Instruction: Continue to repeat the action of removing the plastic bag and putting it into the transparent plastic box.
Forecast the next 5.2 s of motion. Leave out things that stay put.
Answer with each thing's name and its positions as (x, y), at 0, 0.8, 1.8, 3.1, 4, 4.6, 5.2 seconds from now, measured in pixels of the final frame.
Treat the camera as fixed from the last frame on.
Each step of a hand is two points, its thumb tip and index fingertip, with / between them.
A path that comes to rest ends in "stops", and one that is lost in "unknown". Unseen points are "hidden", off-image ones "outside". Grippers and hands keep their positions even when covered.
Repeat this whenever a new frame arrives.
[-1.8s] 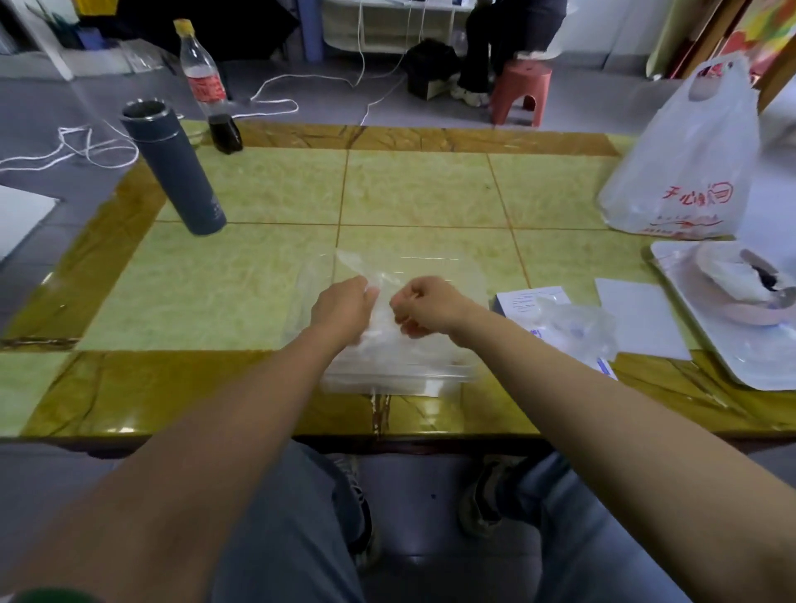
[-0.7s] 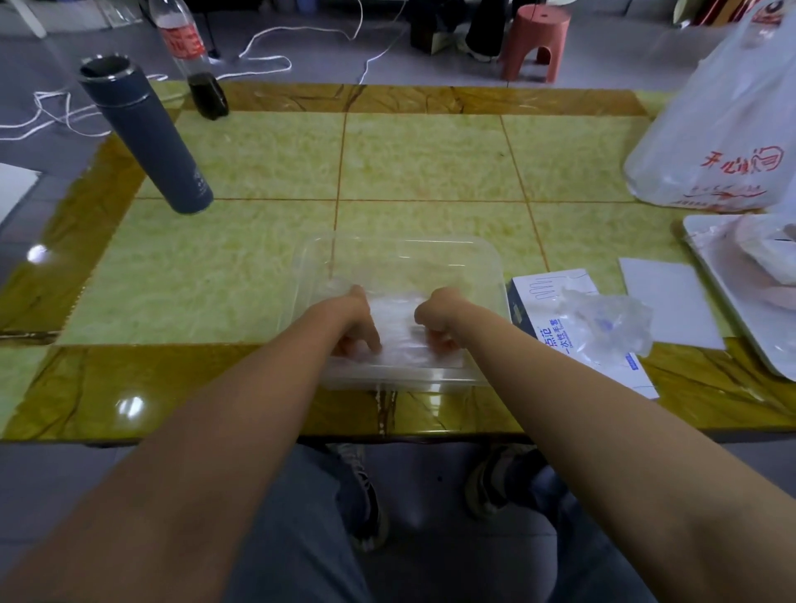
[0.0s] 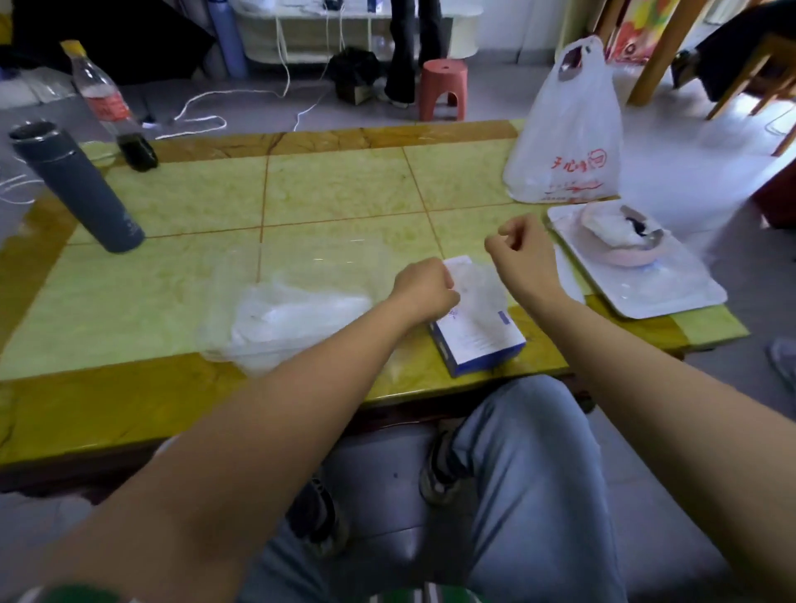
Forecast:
clear plastic glove: (479, 288) (496, 277) (396, 280) (317, 292) (312, 318) (310, 320) (319, 327)
left hand: (449, 291)/(450, 291) (470, 324)/(444, 305) (365, 219)/(357, 263) (258, 215)/(272, 237) (283, 307)/(289, 290) (270, 285)/(277, 276) (290, 344)/(262, 290)
right hand: (486, 239)/(497, 237) (533, 303)/(520, 300) (410, 294)/(408, 296) (297, 244)/(313, 257) (318, 302)/(314, 296) (319, 305)/(320, 314) (340, 317)/(357, 288)

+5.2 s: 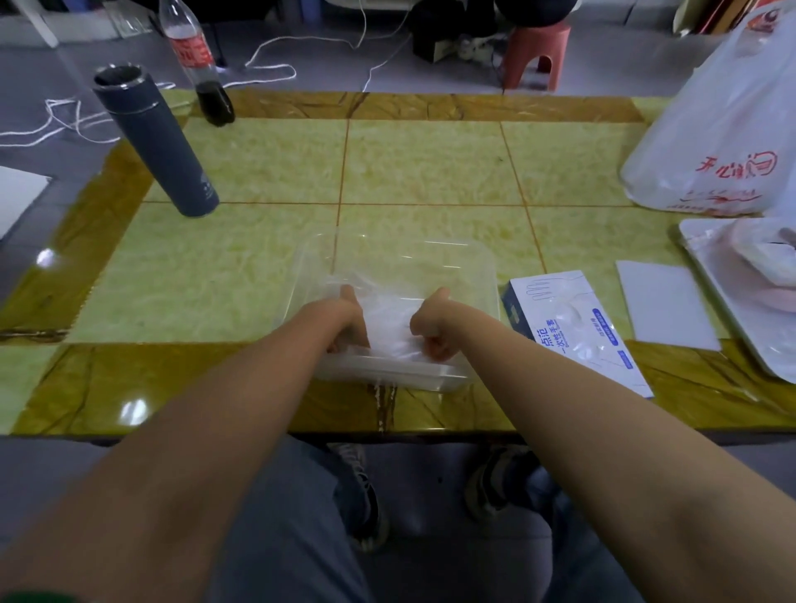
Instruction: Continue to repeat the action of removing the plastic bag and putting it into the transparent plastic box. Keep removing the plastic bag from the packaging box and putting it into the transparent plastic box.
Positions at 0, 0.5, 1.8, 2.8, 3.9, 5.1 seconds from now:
clear plastic glove: (389, 323) (358, 304) (358, 304) hidden hidden hidden
clear plastic glove: hidden hidden (613, 333) (563, 347) (409, 355) (385, 283)
left hand: (366, 348)/(340, 280) (527, 296)/(518, 281) (583, 371)/(538, 309) (545, 309)/(546, 303) (410, 293)/(411, 281) (326, 189)/(334, 242)
right hand: (423, 325)/(443, 291) (562, 281)/(552, 292) (639, 322)/(633, 338) (584, 298)/(564, 304) (448, 295)/(455, 303) (456, 276)/(442, 279)

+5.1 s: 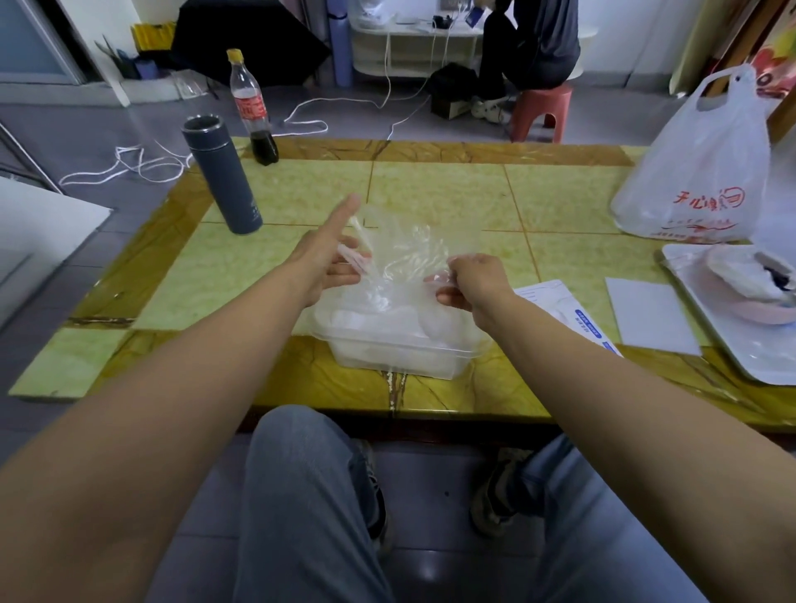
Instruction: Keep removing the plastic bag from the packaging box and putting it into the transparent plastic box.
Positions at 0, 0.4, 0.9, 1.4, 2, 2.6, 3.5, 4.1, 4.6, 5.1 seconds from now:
white and blue glove box: (562, 323) (562, 323) (562, 323) (562, 323) (562, 323) (562, 323) (555, 340) (557, 345) (558, 345) (560, 351)
clear plastic glove: (400, 271) (411, 284) (397, 307) (404, 323) (402, 322) (406, 316) (406, 316) (406, 316) hidden hidden
clear plastic glove: hidden hidden hidden hidden hidden hidden (556, 336) (566, 325) (605, 314) (583, 329)
left hand: (359, 199)/(361, 245) (363, 254)/(362, 265) (366, 283)/(364, 273) (391, 269)/(399, 260) (383, 346)/(367, 296) (382, 318)/(375, 305) (584, 365)/(532, 301) (563, 368)/(530, 302) (566, 370)/(530, 303) (584, 290)/(579, 315)
right hand: (458, 274)/(447, 274) (445, 258)/(470, 249) (422, 318)/(421, 316) (418, 339)/(429, 316) (422, 328)/(441, 305) (417, 292)/(417, 294) (570, 326)/(579, 336) (590, 306)/(594, 320) (635, 289)/(632, 304) (592, 314)/(582, 318)

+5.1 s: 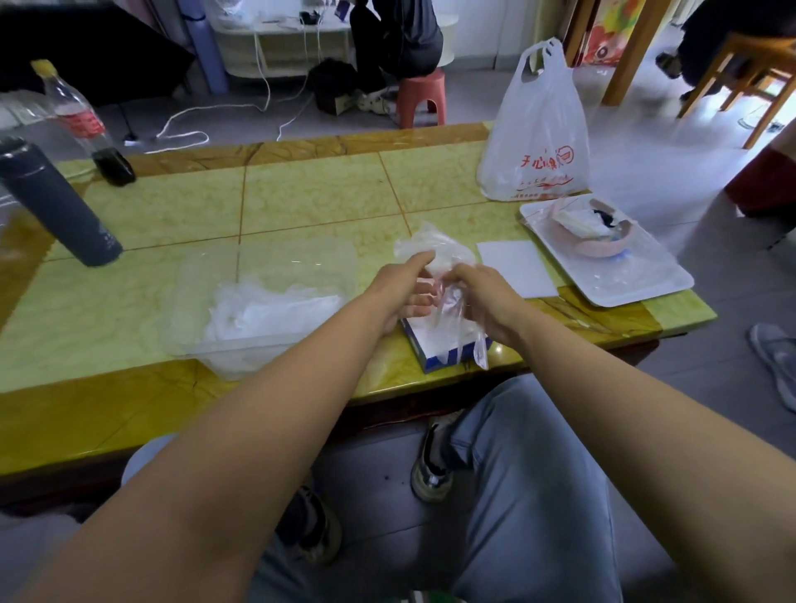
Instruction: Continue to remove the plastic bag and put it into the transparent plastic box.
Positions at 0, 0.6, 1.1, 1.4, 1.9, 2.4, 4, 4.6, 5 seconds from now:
white and blue glove box: (442, 328) (442, 328) (442, 328) (442, 328) (442, 328) (442, 328) (442, 328) (442, 328) (428, 314)
clear plastic glove: (445, 292) (380, 284) (303, 339) (290, 320) (295, 277) (290, 290) (290, 324) (272, 320) (272, 320)
left hand: (434, 257)/(436, 280) (361, 236)/(359, 245) (309, 286)/(319, 297) (280, 261)/(270, 281) (249, 249)/(255, 266) (236, 262)/(241, 251) (264, 344)/(244, 311) (403, 264)/(401, 251) (433, 326)/(407, 299)
right hand: (443, 277)/(437, 282) (436, 210)/(399, 248) (323, 276)/(330, 284) (319, 267)/(329, 279) (340, 249)/(340, 255) (323, 231)/(343, 205) (313, 325)/(321, 318) (430, 269)/(427, 277) (429, 307)/(428, 299)

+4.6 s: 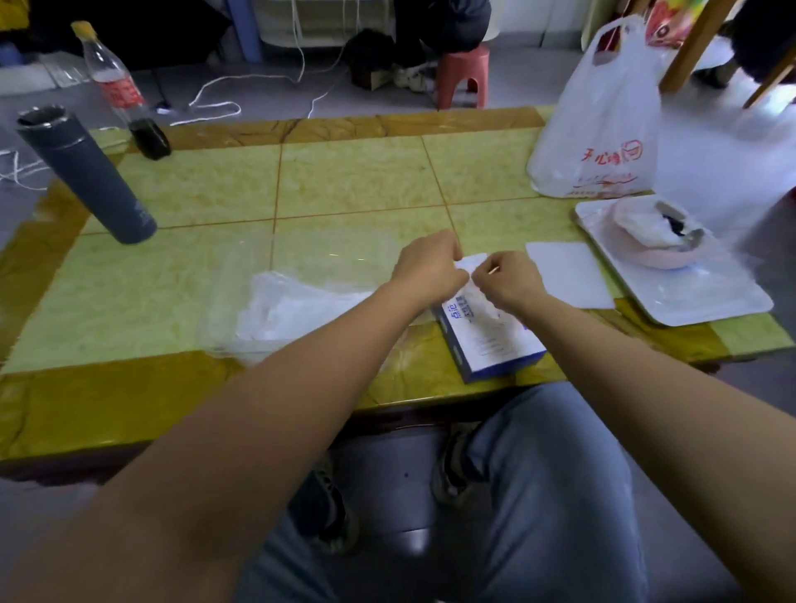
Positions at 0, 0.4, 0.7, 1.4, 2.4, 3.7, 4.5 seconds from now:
white and blue glove box: (488, 323) (471, 320) (466, 322) (464, 320) (480, 317) stops
clear plastic glove: hidden hidden hidden (485, 295) (504, 300) (318, 248) (311, 283)
left hand: (456, 268)/(453, 254) (479, 335)/(451, 303) (479, 334)/(448, 280) (483, 339)/(446, 293) (496, 272)/(485, 285) (277, 264)/(271, 270) (295, 303)/(294, 289)
right hand: (481, 274)/(476, 281) (475, 313)/(474, 304) (489, 301)/(477, 302) (492, 288)/(509, 304) (533, 278)/(498, 265) (368, 265)/(377, 259) (354, 251)/(355, 228)

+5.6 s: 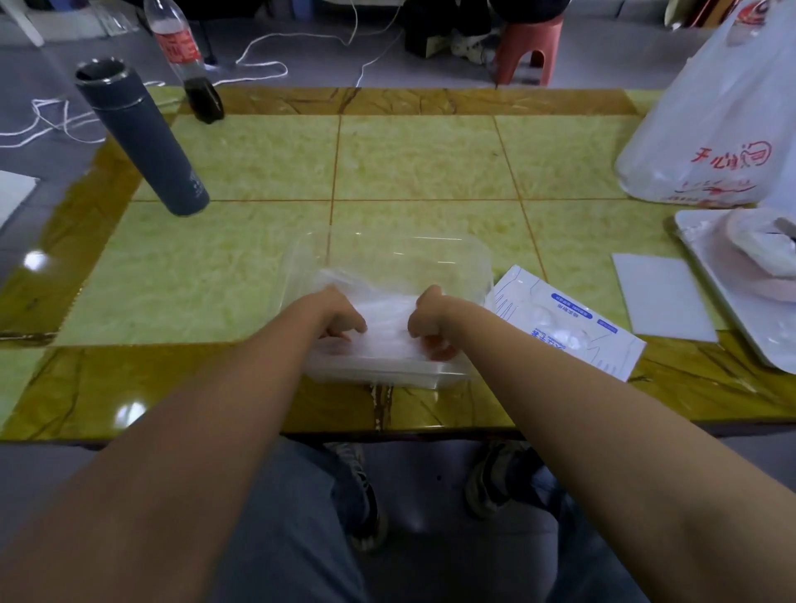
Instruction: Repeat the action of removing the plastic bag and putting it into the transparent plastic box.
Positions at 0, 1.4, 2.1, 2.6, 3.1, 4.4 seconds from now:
white and blue glove box: (562, 328) (551, 339) (554, 341) (565, 344) (572, 354) (572, 354)
clear plastic glove: hidden hidden (566, 328) (635, 316) (625, 341) (395, 276)
left hand: (362, 332)/(338, 322) (561, 368)/(526, 309) (567, 358)/(529, 294) (567, 360)/(529, 294) (592, 281)/(588, 312) (360, 264)/(333, 239)
right hand: (418, 327)/(429, 292) (556, 337)/(556, 317) (563, 329)/(571, 325) (679, 299)/(690, 316) (682, 315)/(654, 298) (468, 280)/(471, 249)

